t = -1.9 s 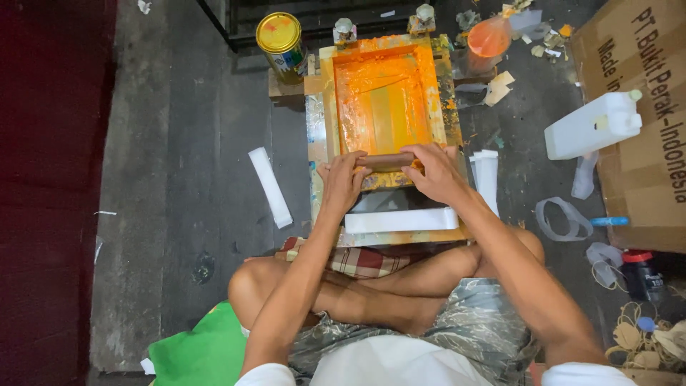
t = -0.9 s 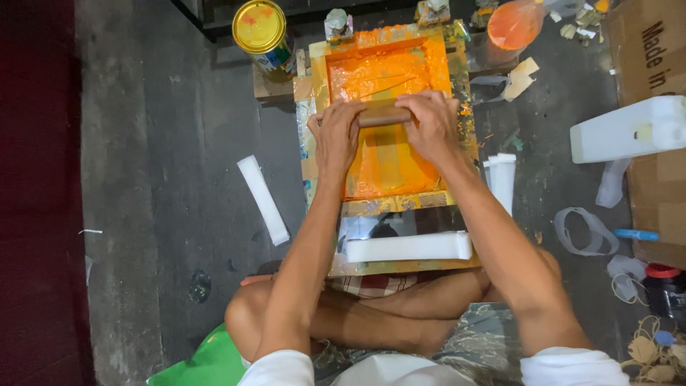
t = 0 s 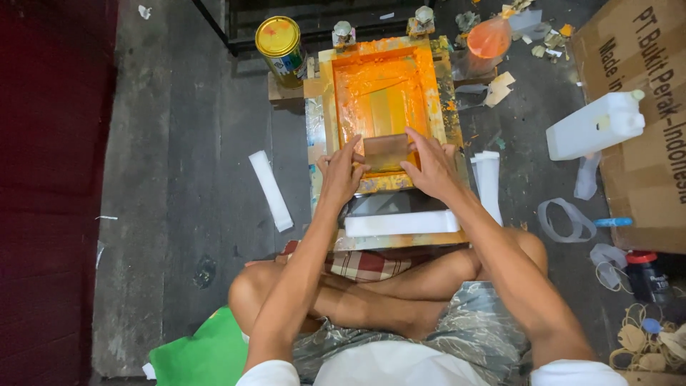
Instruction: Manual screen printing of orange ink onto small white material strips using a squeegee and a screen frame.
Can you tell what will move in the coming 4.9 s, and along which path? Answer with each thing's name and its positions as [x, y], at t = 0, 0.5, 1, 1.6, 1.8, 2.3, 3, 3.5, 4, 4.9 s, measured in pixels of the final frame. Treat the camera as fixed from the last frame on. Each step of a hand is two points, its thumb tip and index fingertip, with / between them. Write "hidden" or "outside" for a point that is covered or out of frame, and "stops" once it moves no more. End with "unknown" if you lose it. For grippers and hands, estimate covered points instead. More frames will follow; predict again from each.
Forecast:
wooden squeegee: [386, 150] [379, 101] [382, 138] [389, 151] [382, 133] [378, 116] [389, 168] [441, 134] stops
left hand: [368, 167]/[359, 138] [360, 107]/[351, 82] [357, 137]/[365, 127] [369, 167]/[362, 141] [367, 146]/[354, 118] [359, 107]/[363, 97] [366, 176]/[369, 154] [357, 197]/[340, 176] [374, 218]/[361, 200] [433, 212]/[432, 197]
right hand: [403, 163]/[405, 128] [393, 104]/[400, 69] [401, 129]/[393, 127] [402, 163]/[406, 134] [398, 143]/[404, 110] [392, 107]/[388, 98] [413, 176]/[404, 161] [439, 154]/[449, 161] [465, 197]/[475, 185] [468, 205]/[453, 195]

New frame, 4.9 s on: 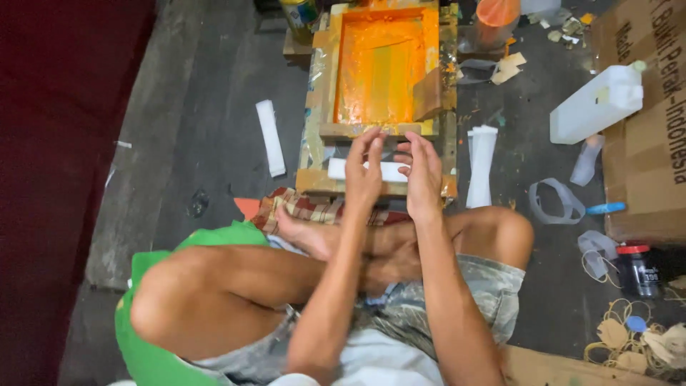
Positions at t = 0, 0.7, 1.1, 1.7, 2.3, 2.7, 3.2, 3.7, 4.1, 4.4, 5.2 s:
wooden screen frame with orange ink: [382, 70] [382, 70] [365, 69] [371, 33] [371, 41] [368, 66] [362, 63] stops
translucent white strip: hidden hidden hidden [357, 107] [349, 105] [308, 87] [187, 79] [235, 124] [236, 124] [238, 125] hidden
left hand: [378, 141]/[381, 128] [343, 122]/[358, 106] [321, 134]/[300, 112] [304, 54]/[288, 45] [300, 75]/[289, 59] [311, 138]/[303, 115] [240, 144]/[242, 143] [249, 138]/[254, 142] [245, 138]/[251, 144] [243, 138]/[250, 144] [270, 100]/[272, 109]
right hand: [418, 141]/[408, 135] [367, 111]/[368, 95] [365, 121]/[362, 116] [366, 146]/[364, 129] [366, 126]/[364, 128] [341, 79]/[341, 78] [211, 84]/[206, 81] [249, 143]/[247, 142] [251, 149]/[251, 150] [254, 149]/[253, 151] [341, 138]/[326, 128]

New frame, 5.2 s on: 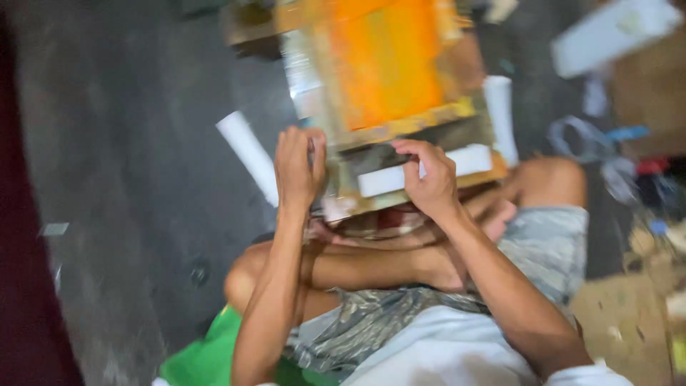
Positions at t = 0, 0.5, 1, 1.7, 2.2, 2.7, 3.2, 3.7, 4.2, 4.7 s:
translucent white strip: hidden hidden hidden [452, 148] [436, 123] [383, 139] [384, 142] [396, 138] [418, 138] [392, 134]
left hand: [323, 138]/[321, 146] [492, 138]/[499, 122] [450, 164]/[444, 152] [411, 168]/[410, 161] [372, 125]/[377, 121] [322, 141]/[329, 138] [318, 144]/[327, 142] [337, 143]/[350, 135] [345, 144]/[356, 136] [333, 141]/[343, 136]
right hand: [414, 159]/[396, 153] [511, 137]/[511, 114] [472, 154]/[481, 128] [502, 122]/[495, 115] [409, 123]/[402, 125] [443, 128]/[434, 124] [432, 141]/[428, 133] [448, 133]/[443, 127] [385, 134]/[381, 152] [445, 124]/[438, 119]

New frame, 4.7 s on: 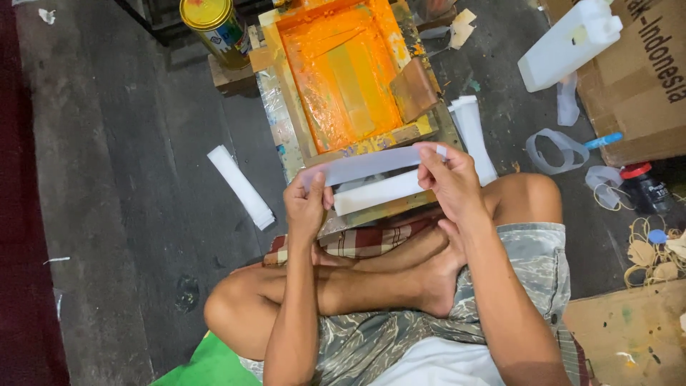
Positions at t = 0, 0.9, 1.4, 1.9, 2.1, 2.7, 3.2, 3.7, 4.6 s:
translucent white strip: [373, 163] [357, 173] [388, 163] [401, 167] [418, 163] [425, 162] [420, 171] [416, 174] [422, 169]
left hand: [319, 174]/[328, 168] [310, 176]/[230, 163] [343, 176]/[340, 176] [362, 181]/[347, 163] [416, 166]/[416, 147] [360, 192]/[367, 187] [358, 193]/[366, 190] [416, 186]/[411, 175] [371, 195]/[374, 193]
right hand: [423, 150]/[416, 145] [407, 177]/[413, 140] [366, 164]/[359, 170] [450, 151]/[440, 143] [438, 159]/[429, 154] [465, 154]/[458, 153] [447, 151]/[433, 148] [430, 167]/[421, 164] [463, 148]/[456, 151]

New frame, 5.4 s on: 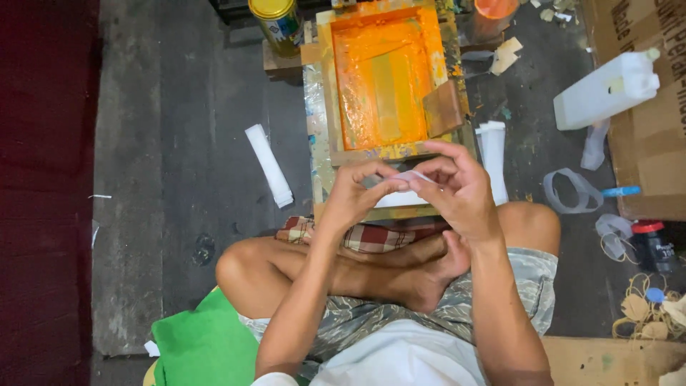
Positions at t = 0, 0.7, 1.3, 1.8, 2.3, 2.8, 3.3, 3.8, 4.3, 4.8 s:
wooden screen frame with orange ink: [386, 81] [386, 81] [386, 81] [386, 81] [386, 81] [386, 81] [386, 81] [386, 81] [384, 66] [385, 35]
translucent white strip: [405, 178] [404, 165] [426, 153] [408, 177] [409, 173] [407, 177] [429, 164] [431, 165] [398, 151] [387, 124]
left hand: [406, 191]/[403, 182] [397, 173]/[401, 171] [387, 166]/[392, 158] [349, 169]/[331, 141] [345, 169]/[318, 151] [353, 163]/[326, 138] [417, 163]/[424, 157] [344, 159]/[328, 145] [326, 130]/[314, 114] [311, 87]/[303, 76]
right hand: [413, 184]/[425, 146] [405, 173]/[407, 159] [461, 143]/[461, 141] [437, 185]/[432, 177] [438, 181]/[437, 175] [427, 192]/[421, 178] [436, 164]/[432, 155] [438, 167]/[430, 159] [412, 175]/[406, 168] [387, 178]/[385, 164]

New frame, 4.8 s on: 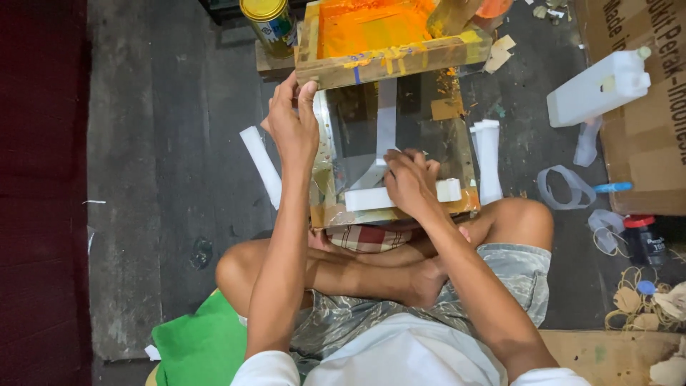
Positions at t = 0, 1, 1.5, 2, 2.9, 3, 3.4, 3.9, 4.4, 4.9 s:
wooden screen frame with orange ink: [386, 30] [378, 32] [379, 31] [382, 68] [382, 85] stops
thick stack of white strips: [394, 196] [394, 196] [394, 196] [394, 196] [395, 183] [398, 182] [393, 174] [393, 175] [395, 190] [395, 192]
translucent white strip: [387, 120] [380, 123] [380, 121] [390, 153] hidden hidden hidden hidden hidden hidden
left hand: [312, 84]/[303, 73] [307, 82]/[296, 73] [307, 83]/[297, 72] [332, 149]/[317, 134] [363, 195]/[351, 165] [364, 195]/[358, 164] [358, 186]/[358, 160] [358, 189]/[360, 164] [359, 202]/[364, 175] [362, 205]/[364, 181]
right hand: [388, 174]/[386, 160] [391, 171]/[385, 166] [391, 171]/[384, 166] [409, 179]/[399, 172] [434, 200]/[430, 161] [438, 195]/[430, 160] [434, 179]/[422, 152] [437, 181]/[423, 159] [440, 198]/[427, 174] [433, 201]/[423, 177]

